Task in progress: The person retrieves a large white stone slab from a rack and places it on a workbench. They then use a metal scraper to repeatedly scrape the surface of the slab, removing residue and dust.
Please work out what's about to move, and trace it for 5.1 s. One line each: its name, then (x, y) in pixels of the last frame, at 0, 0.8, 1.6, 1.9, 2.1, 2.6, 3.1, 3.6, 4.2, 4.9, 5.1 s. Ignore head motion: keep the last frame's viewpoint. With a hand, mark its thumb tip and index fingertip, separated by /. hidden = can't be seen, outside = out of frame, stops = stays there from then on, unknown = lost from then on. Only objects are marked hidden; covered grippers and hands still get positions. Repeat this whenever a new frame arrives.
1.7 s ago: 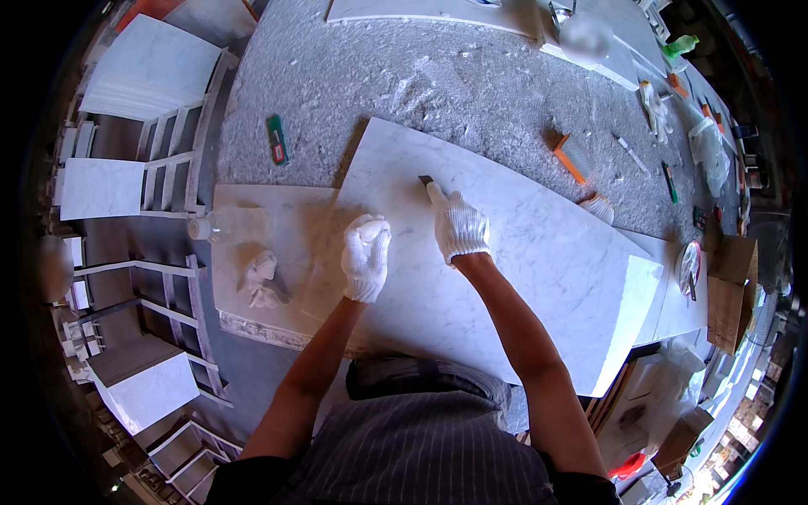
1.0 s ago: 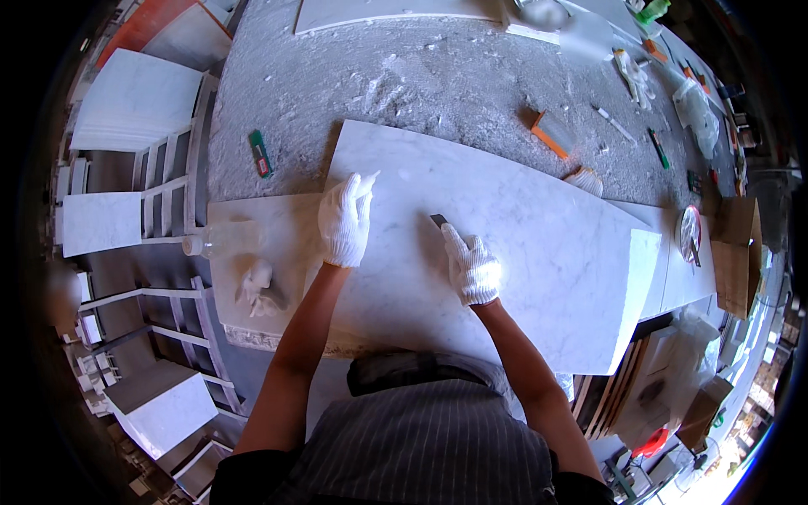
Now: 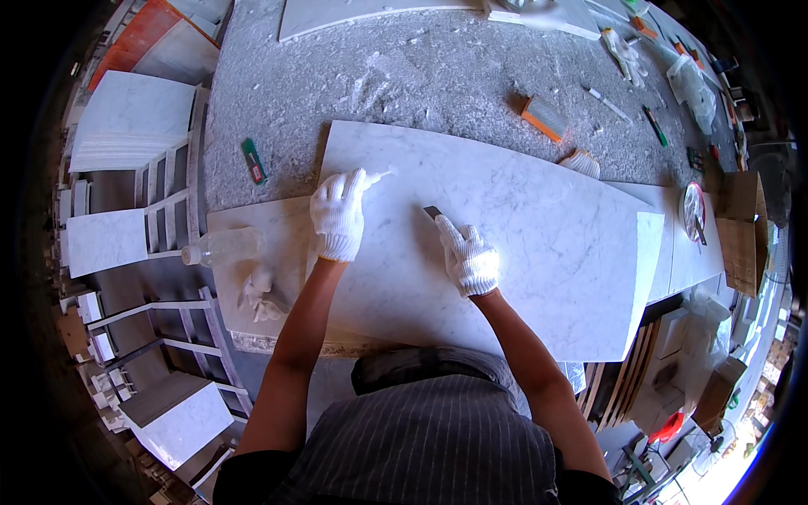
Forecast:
metal scraper blade: (433, 212) (432, 213) (432, 212) (432, 212) (432, 212) (432, 213) (434, 213) (431, 213) (430, 212) (593, 263) (593, 266)
small white glue bottle: (366, 182) (369, 177) (369, 177) (369, 177) (369, 177) (369, 177) (294, 208) (277, 243) (287, 244) stops
left hand: (357, 191)/(359, 171) (361, 187)/(364, 168) (361, 187)/(364, 169) (361, 187)/(365, 169) (359, 188)/(365, 169) (360, 187)/(364, 169) (307, 212)/(285, 203) (293, 237)/(279, 236) (323, 272)/(290, 263) (518, 242)/(527, 219) (540, 189)/(541, 160)
right hand: (449, 240)/(444, 219) (448, 240)/(441, 216) (448, 239)/(443, 218) (448, 239)/(444, 219) (448, 239)/(444, 219) (446, 239)/(442, 216) (448, 238)/(445, 217) (445, 237)/(443, 217) (441, 239)/(444, 209) (585, 284)/(583, 280) (586, 285)/(583, 281)

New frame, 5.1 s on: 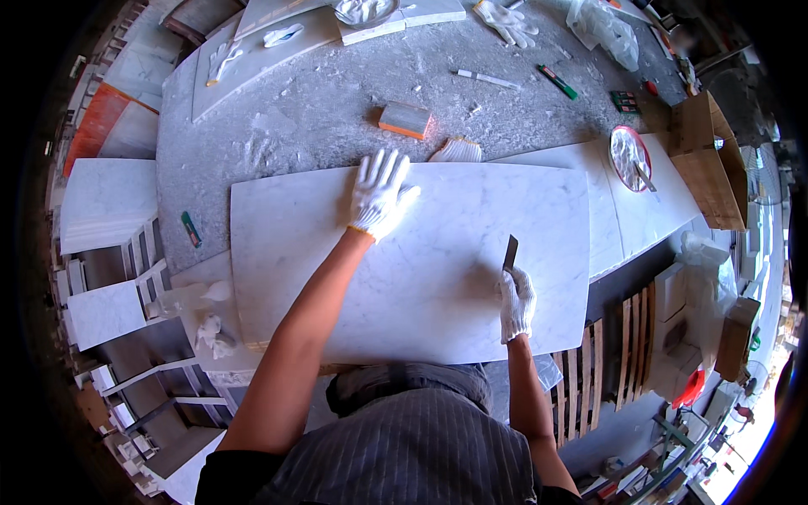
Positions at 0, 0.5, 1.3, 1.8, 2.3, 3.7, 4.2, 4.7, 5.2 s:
metal scraper blade: (510, 252) (515, 237) (451, 190) (443, 189) (443, 181) (456, 229) (432, 227) (296, 207) (286, 206)
left hand: (417, 192)/(409, 163) (414, 243)/(407, 213) (420, 288)/(416, 265) (421, 291)/(416, 268) (421, 290)/(417, 267) (412, 289)/(413, 269) (295, 262)/(285, 244) (317, 292)/(307, 274) (320, 295)/(309, 275)
right hand: (504, 275)/(503, 272) (513, 260)/(514, 248) (464, 213)/(458, 184) (456, 206)/(446, 181) (458, 202)/(444, 179) (464, 249)/(468, 230) (436, 248)/(442, 228) (302, 229)/(305, 205) (294, 227)/(295, 204)

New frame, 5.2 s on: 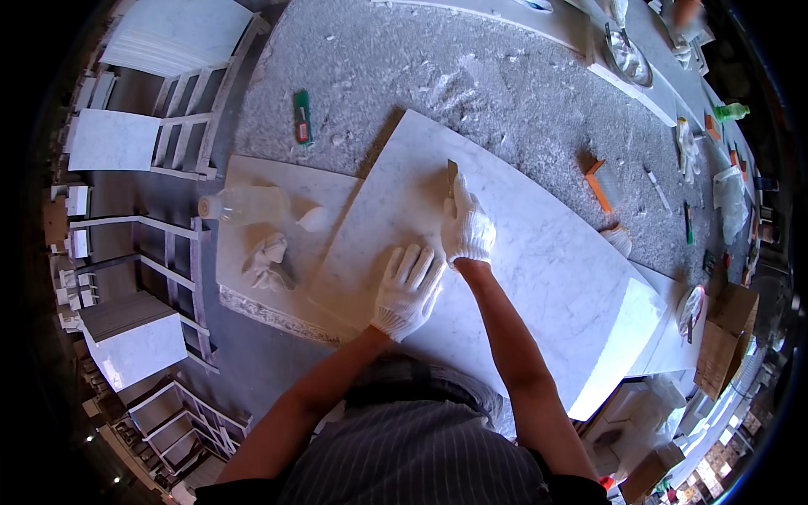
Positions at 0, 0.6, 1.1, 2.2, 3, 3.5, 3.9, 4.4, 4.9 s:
metal scraper blade: (452, 175) (438, 206) hidden (508, 247) (541, 296) (526, 302) (511, 311) (524, 318) (547, 311)
left hand: (435, 287)/(439, 263) (436, 285)/(439, 262) (425, 154)/(414, 138) (452, 273)/(449, 259) (436, 317)/(447, 298) (373, 321)/(375, 311) (422, 336)/(417, 328) (506, 348)/(509, 338) (530, 336)/(529, 331)
right hand: (451, 204)/(461, 179) (453, 232)/(455, 205) unknown

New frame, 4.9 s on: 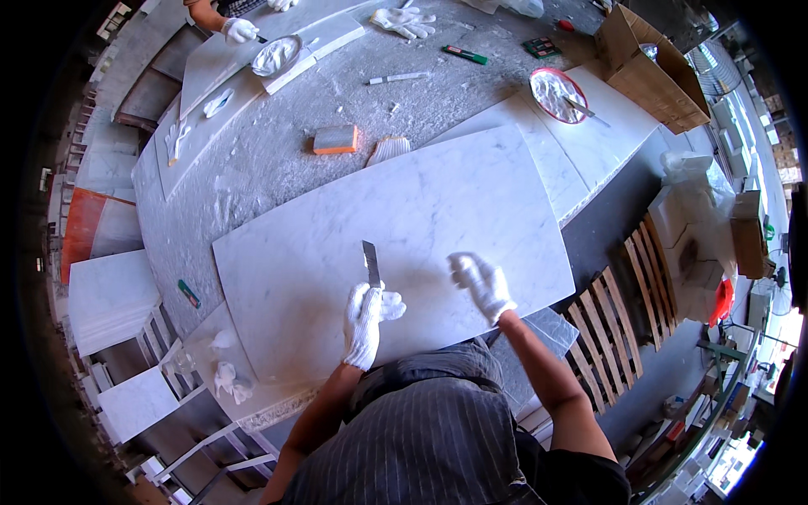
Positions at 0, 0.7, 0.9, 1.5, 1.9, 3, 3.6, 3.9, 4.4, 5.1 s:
metal scraper blade: (371, 263) (427, 256) (429, 255) (429, 254) (430, 254) (435, 247) stops
metal scraper blade: (579, 107) (579, 107) (579, 107) (571, 105) (526, 146) (426, 251) (424, 257) (428, 256) (434, 245) (430, 251)
left hand: (375, 291)/(381, 288) (422, 281)/(421, 276) (423, 279)/(423, 277) (422, 279)/(422, 276) (425, 277)/(423, 274) stops
right hand: (457, 260)/(450, 257) (474, 244)/(476, 234) (530, 181)/(537, 174) (575, 111)/(582, 107) (545, 165)/(538, 155) (455, 267)/(444, 252) (451, 271)/(440, 256) (452, 269)/(444, 256) (454, 260)/(448, 249) (456, 261)/(448, 248)

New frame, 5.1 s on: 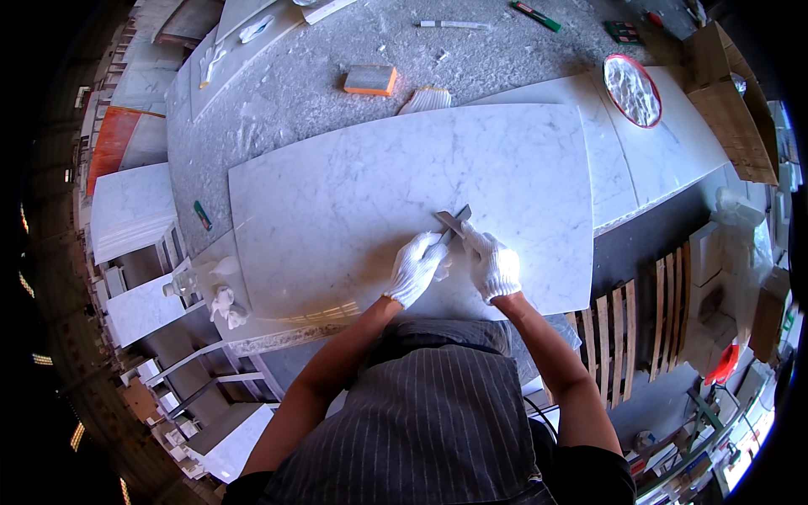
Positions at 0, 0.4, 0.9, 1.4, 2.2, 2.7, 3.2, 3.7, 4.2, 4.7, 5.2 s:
metal scraper blade: (458, 220) (455, 225) (458, 222) (455, 227) (456, 221) (456, 221) (455, 228) (461, 230) (467, 232) (447, 211) (435, 191)
metal scraper blade: (449, 222) (461, 215) (450, 225) (470, 207) (452, 228) (452, 225) (460, 215) (474, 207) (469, 232) (502, 220) (532, 209)
left hand: (443, 247)/(443, 239) (443, 247)/(444, 239) (444, 247)/(445, 243) (443, 251)/(442, 241) (440, 249)/(438, 238) (444, 247)/(445, 242) (450, 244)/(450, 243) (447, 247)/(445, 233) (445, 252)/(447, 237) (430, 231)/(428, 220) (414, 210)/(417, 207)
right hand: (474, 239)/(469, 223) (479, 229)/(476, 213) (477, 243)/(469, 226) (484, 232)/(479, 213) (469, 246)/(465, 229) (471, 250)/(468, 234) (473, 241)/(473, 225) (490, 235)/(486, 217) (489, 258)/(484, 241) (509, 244)/(514, 223) (533, 234)/(550, 211)

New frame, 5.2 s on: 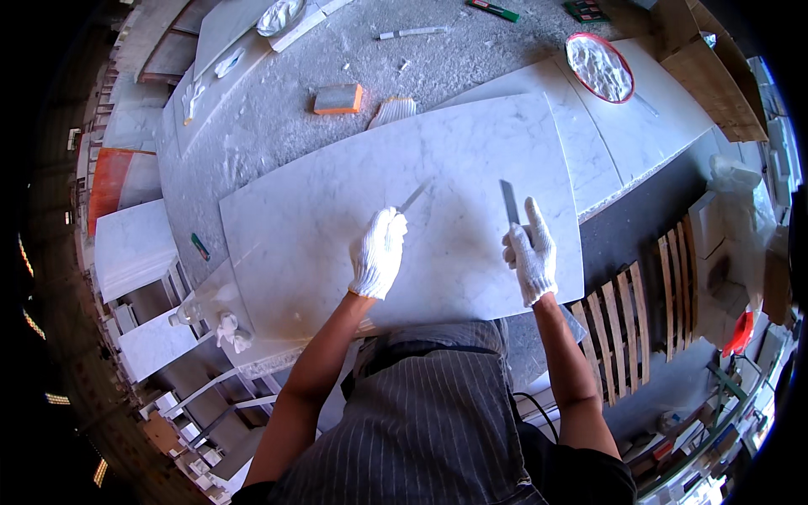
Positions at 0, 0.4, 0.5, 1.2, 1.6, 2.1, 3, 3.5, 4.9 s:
metal scraper blade: (412, 198) (401, 202) (388, 204) (395, 204) (456, 220) (414, 280) (588, 131) (634, 89) (483, 237)
metal scraper blade: (510, 203) (551, 142) (533, 127) (471, 183) (429, 222) (428, 246) (617, 92) stops
left hand: (392, 220)/(396, 216) (392, 231)/(396, 229) (382, 233)/(386, 227) (389, 238)/(396, 232) (442, 265)/(438, 258) (418, 232)/(420, 223) (393, 254)/(392, 267) (374, 285)/(368, 280) (234, 288)/(233, 284)
right hand: (513, 229)/(530, 203) (562, 160)/(560, 159) (543, 148)/(545, 144) (433, 249)/(424, 246) (451, 231)/(447, 228) (440, 272)/(434, 269) (635, 104)/(634, 109) (651, 100)/(652, 99) (494, 249)/(492, 246)

